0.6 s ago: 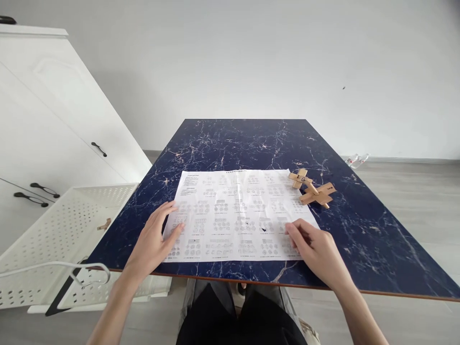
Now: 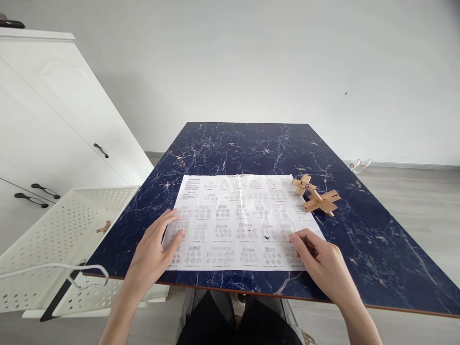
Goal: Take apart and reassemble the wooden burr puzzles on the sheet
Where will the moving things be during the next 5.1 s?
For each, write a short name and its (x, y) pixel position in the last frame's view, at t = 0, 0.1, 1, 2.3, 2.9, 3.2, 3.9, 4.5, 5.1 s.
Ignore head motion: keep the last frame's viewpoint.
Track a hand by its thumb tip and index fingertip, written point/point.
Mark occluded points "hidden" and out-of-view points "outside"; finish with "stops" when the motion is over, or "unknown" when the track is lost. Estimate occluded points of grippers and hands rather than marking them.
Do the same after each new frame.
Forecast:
small pale wooden burr puzzle: (303, 185) (303, 185) (303, 185) (303, 185) (300, 184) (299, 184) (236, 196) (235, 199) (236, 203)
left hand: (184, 232)/(180, 218) (184, 232)/(180, 218) (184, 233)/(181, 221) (183, 235)/(181, 220) (183, 234)/(181, 223) (182, 234)/(181, 223) (241, 212)/(241, 185) (239, 216)/(240, 185) (240, 221)/(242, 192)
right hand: (290, 236)/(297, 254) (291, 236)/(297, 254) (292, 237)/(298, 253) (289, 238)/(293, 251) (303, 185)/(306, 179) (300, 181)/(302, 183) (246, 199)/(243, 193) (244, 201)/(244, 194) (246, 205)/(241, 202)

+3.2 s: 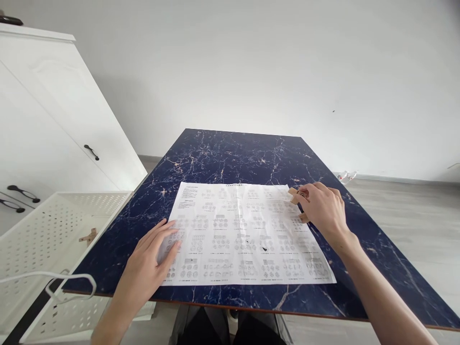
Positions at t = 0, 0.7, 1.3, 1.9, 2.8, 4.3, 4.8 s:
small pale wooden burr puzzle: (296, 196) (237, 206) (237, 209) (238, 212) (240, 216) (240, 200) (239, 201)
left hand: (180, 246)/(178, 233) (242, 223)/(242, 195) (240, 227)/(241, 195) (240, 232)/(242, 202) (240, 234)/(249, 208) (223, 196)/(211, 184) (242, 224)/(238, 185)
right hand: (298, 193)/(299, 195) (247, 210)/(244, 203) (245, 211)/(245, 204) (246, 216)/(242, 212) (246, 223)/(245, 216) (247, 206)/(248, 209) (246, 207)/(246, 212)

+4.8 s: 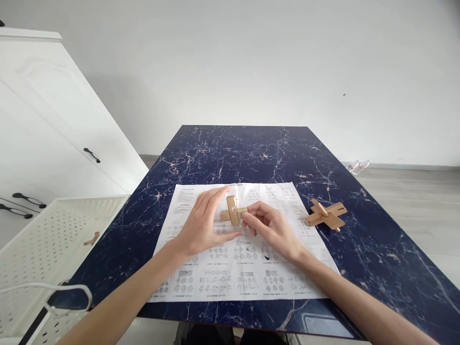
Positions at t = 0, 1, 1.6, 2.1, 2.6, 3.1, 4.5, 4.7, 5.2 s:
small pale wooden burr puzzle: (234, 212) (195, 201) (205, 208) (189, 202) (177, 201) stops
small pale notched wooden block: (240, 214) (234, 203) (213, 208) hidden hidden hidden hidden hidden hidden
left hand: (241, 232)/(234, 189) (204, 209)/(194, 190) (215, 221)/(214, 197) (198, 204)/(194, 194) (213, 206)/(215, 191) (236, 220)/(230, 224) (237, 218)/(232, 222) stops
right hand: (243, 215)/(245, 219) (238, 192)/(239, 202) (236, 218)/(228, 211) (339, 260)/(329, 252) (301, 258)/(293, 261) (267, 236)/(264, 240) (296, 223)/(284, 219) (294, 221)/(291, 213) (313, 210)/(317, 199)

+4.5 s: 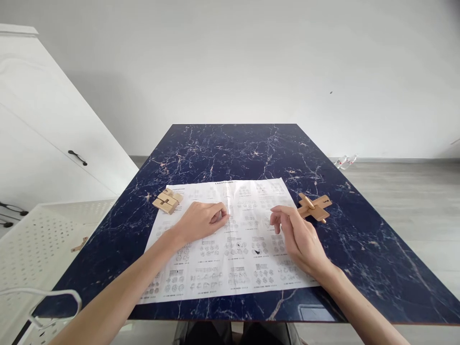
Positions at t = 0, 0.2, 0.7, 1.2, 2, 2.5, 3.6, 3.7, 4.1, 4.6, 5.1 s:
large flat-slat wooden burr puzzle: (315, 207) (315, 207) (312, 204) (287, 198) (232, 203) (230, 204) (226, 208) (224, 209) (224, 210) stops
left hand: (227, 216)/(222, 220) (227, 215)/(222, 220) (228, 215)/(223, 219) (228, 211)/(223, 216) (221, 195)/(226, 210) (239, 227)/(231, 189) (233, 228)/(226, 212) (233, 226)/(228, 203) (233, 227)/(230, 202) (233, 228)/(230, 204) (229, 233)/(232, 201)
right hand: (283, 218)/(272, 214) (281, 216)/(278, 208) (300, 204)/(303, 194) (294, 192)/(284, 195) (240, 194)/(242, 205) (238, 198)/(243, 209) (236, 209)/(238, 212) (234, 211)/(239, 218) (231, 219)/(233, 227) (232, 216)/(235, 224) (234, 219)/(234, 228)

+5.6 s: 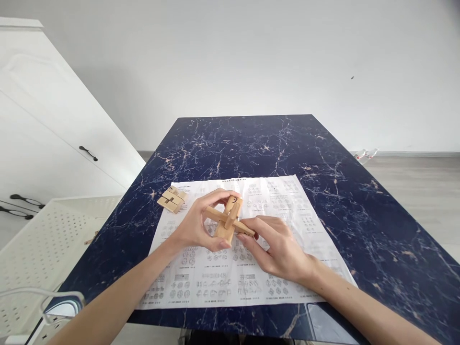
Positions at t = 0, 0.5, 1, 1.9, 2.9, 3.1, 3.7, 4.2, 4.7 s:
large flat-slat wooden burr puzzle: (229, 220) (233, 218) (230, 217) (228, 212) (226, 210) (222, 214) (220, 218) (223, 212) (224, 218)
wooden slat with oval slot: hidden hidden hidden (231, 212) (228, 220) (224, 227) (223, 234) (253, 190) (271, 213)
notched wooden slat: hidden hidden (248, 214) (253, 206) stops
left hand: (233, 252)/(242, 199) (241, 248)/(237, 191) (242, 243)/(234, 191) (242, 241)/(236, 190) (223, 190)/(234, 196) (230, 198)/(235, 201) (229, 202)/(236, 205) (225, 193)/(226, 195) (224, 199)/(227, 198)
right hand: (241, 235)/(238, 239) (246, 226)/(243, 202) (249, 216)/(242, 194) (246, 219)/(239, 219) (243, 224)/(243, 233) (240, 231)/(237, 237) (239, 239)/(233, 245) (272, 185)/(264, 190) (270, 192)/(272, 198)

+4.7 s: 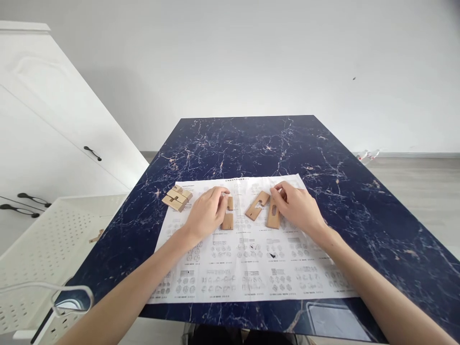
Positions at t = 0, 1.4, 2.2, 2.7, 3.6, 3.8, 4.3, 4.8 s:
large flat-slat wooden burr puzzle: (228, 216) (242, 212) (190, 247) (168, 220) (159, 226) stops
wooden slat with oval slot: (274, 211) (253, 210) hidden hidden hidden hidden hidden hidden
notched wooden slat: (257, 205) (242, 213) hidden hidden hidden hidden hidden hidden
left hand: (227, 197)/(231, 197) (255, 231)/(247, 190) (201, 253)/(194, 229) (178, 224)/(165, 207) (216, 284)/(217, 285) (212, 282)/(213, 284) (209, 280)/(212, 283) (208, 272)/(209, 280)
right hand: (273, 190)/(274, 196) (258, 202)/(253, 196) (257, 207)/(251, 204) (255, 208)/(249, 208) (291, 262)/(286, 262) (291, 262)/(285, 260) (295, 257)/(291, 258) (297, 259)/(317, 283)

